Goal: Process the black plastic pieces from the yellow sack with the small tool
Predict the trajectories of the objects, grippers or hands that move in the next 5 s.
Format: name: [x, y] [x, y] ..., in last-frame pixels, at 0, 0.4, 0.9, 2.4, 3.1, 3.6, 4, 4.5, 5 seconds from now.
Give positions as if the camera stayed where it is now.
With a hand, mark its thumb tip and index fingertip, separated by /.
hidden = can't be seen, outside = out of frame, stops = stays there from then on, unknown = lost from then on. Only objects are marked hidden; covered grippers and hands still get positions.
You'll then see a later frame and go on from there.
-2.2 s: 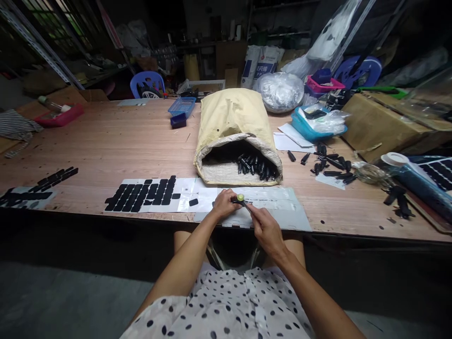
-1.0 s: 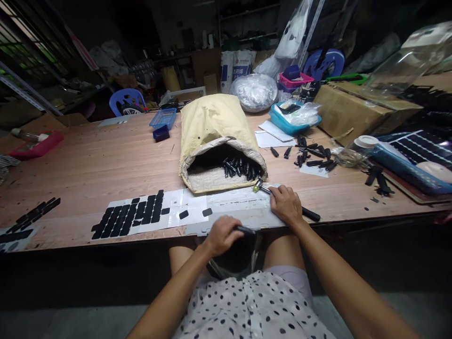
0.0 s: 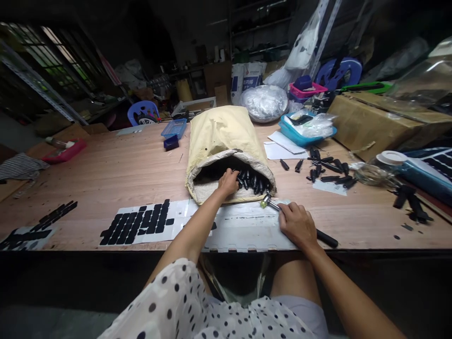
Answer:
black plastic piece: hidden [239, 191] [241, 219] [243, 213] [263, 264] hidden hidden hidden hidden
black plastic piece: hidden hidden hidden hidden hidden hidden hidden [236, 190] [237, 212]
left hand: [238, 183]/[240, 177] [241, 197]/[239, 195] [239, 223]/[240, 216] [237, 210]/[237, 220] [251, 261]/[254, 260] [239, 275]/[242, 267] [241, 207]/[247, 205] [234, 193]/[237, 193] [238, 213]/[240, 211]
right hand: [282, 211]/[277, 206] [281, 211]/[276, 206] [282, 208]/[278, 203] [291, 210]/[285, 203] stops

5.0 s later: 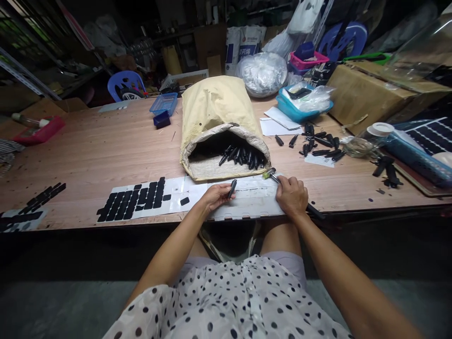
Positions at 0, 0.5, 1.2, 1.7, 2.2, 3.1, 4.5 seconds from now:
small hammer with yellow-green tip and black handle: [290, 192] [291, 193] [291, 192] [259, 208] [263, 207] [284, 191] [284, 191]
left hand: [232, 189]/[234, 187] [231, 197]/[233, 186] [232, 197]/[233, 193] [236, 197]/[236, 193] [236, 196]/[236, 192] [234, 197]/[236, 195] [224, 162]/[223, 160]
right hand: [279, 184]/[277, 179] [279, 184]/[278, 179] [280, 184]/[278, 179] [252, 202]/[243, 193] [253, 203]/[244, 194] [273, 186]/[268, 181] [272, 187]/[268, 184]

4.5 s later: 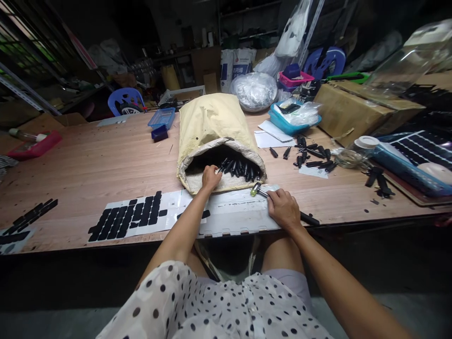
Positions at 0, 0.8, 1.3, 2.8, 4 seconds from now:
small hammer with yellow-green tip and black handle: [282, 202] [283, 202] [256, 220] [288, 200] [288, 202]
black plastic piece: [221, 168] [230, 206] [231, 205] [237, 221] hidden
left hand: [221, 173]/[220, 171] [229, 208]/[231, 204] [231, 208]/[233, 204] [237, 226]/[238, 223] [223, 175]/[221, 175]
right hand: [269, 198]/[266, 195] [271, 197]/[266, 191] [248, 215]/[239, 204] [275, 195]/[272, 190] [275, 195]/[271, 191]

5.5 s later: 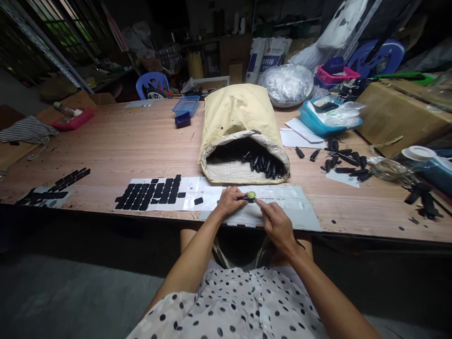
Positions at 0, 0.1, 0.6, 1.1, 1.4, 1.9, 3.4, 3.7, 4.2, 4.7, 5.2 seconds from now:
small hammer with yellow-green tip and black handle: [272, 218] [270, 219] [288, 213] [306, 207] [308, 210] [307, 210] [308, 208] [309, 208] [275, 216] [275, 220] [306, 210]
black plastic piece: [244, 198] [241, 198] [247, 200] [246, 199] [257, 221] hidden hidden hidden hidden hidden hidden
left hand: [246, 201]/[248, 197] [246, 201]/[248, 197] [248, 202]/[248, 199] [246, 202]/[246, 199] [256, 227]/[255, 222] [240, 244]/[240, 235] [246, 200]/[244, 196] [246, 204]/[246, 200] stops
right hand: [262, 209]/[253, 200] [262, 211]/[252, 202] [278, 210]/[269, 200] [293, 198]/[286, 193] [292, 199]/[287, 194] [292, 199]/[287, 195] [292, 201]/[289, 195] [292, 199]/[287, 195] [265, 211]/[256, 200] [268, 212]/[259, 203] [292, 199]/[286, 192]

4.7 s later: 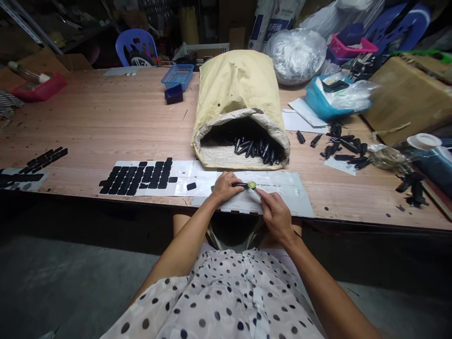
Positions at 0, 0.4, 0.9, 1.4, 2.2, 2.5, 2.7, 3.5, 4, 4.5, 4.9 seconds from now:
small hammer with yellow-green tip and black handle: [270, 205] [300, 196] [297, 192] [296, 192] [295, 193] [296, 191] [296, 191] [266, 201] [269, 200] [298, 188] [295, 187]
black plastic piece: [241, 185] [242, 186] [250, 219] hidden hidden hidden hidden hidden hidden hidden hidden
black plastic piece: hidden hidden hidden hidden [236, 143] [237, 174] [237, 186] [239, 184] [239, 185] [239, 186] [253, 228]
left hand: [243, 188]/[244, 184] [243, 189]/[243, 185] [249, 221]/[251, 217] unknown
right hand: [264, 198]/[254, 189] [288, 185]/[282, 178] [284, 182]/[282, 176] [284, 182]/[281, 176] [282, 183]/[279, 177] [282, 182]/[279, 176] [282, 182]/[280, 176] [257, 192]/[249, 183] [260, 192]/[252, 184] [281, 180]/[275, 175] [279, 181]/[275, 177]

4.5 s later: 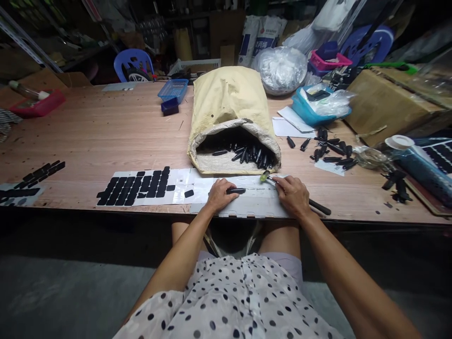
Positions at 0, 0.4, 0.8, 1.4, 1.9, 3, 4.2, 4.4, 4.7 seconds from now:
small hammer with yellow-green tip and black handle: [293, 191] [290, 190] [289, 191] [288, 191] [289, 190] [264, 206] [288, 191] stops
black plastic piece: [236, 191] [252, 233] hidden hidden hidden hidden hidden hidden hidden
black plastic piece: [220, 153] [220, 153] [220, 153] [219, 151] [236, 187] [237, 190] hidden hidden hidden
left hand: [236, 194]/[236, 189] [248, 232]/[249, 228] [229, 239]/[232, 231] [217, 154]/[215, 150] [231, 187]/[232, 184] [237, 193]/[239, 189] [234, 237]/[236, 233] [231, 233]/[233, 227] [240, 228]/[237, 229]
right hand: [277, 184]/[270, 180] [274, 184]/[270, 181] [274, 184]/[270, 180] [273, 185]/[269, 181] [273, 184]/[269, 181] [253, 197]/[243, 188] [273, 183]/[266, 176] stops

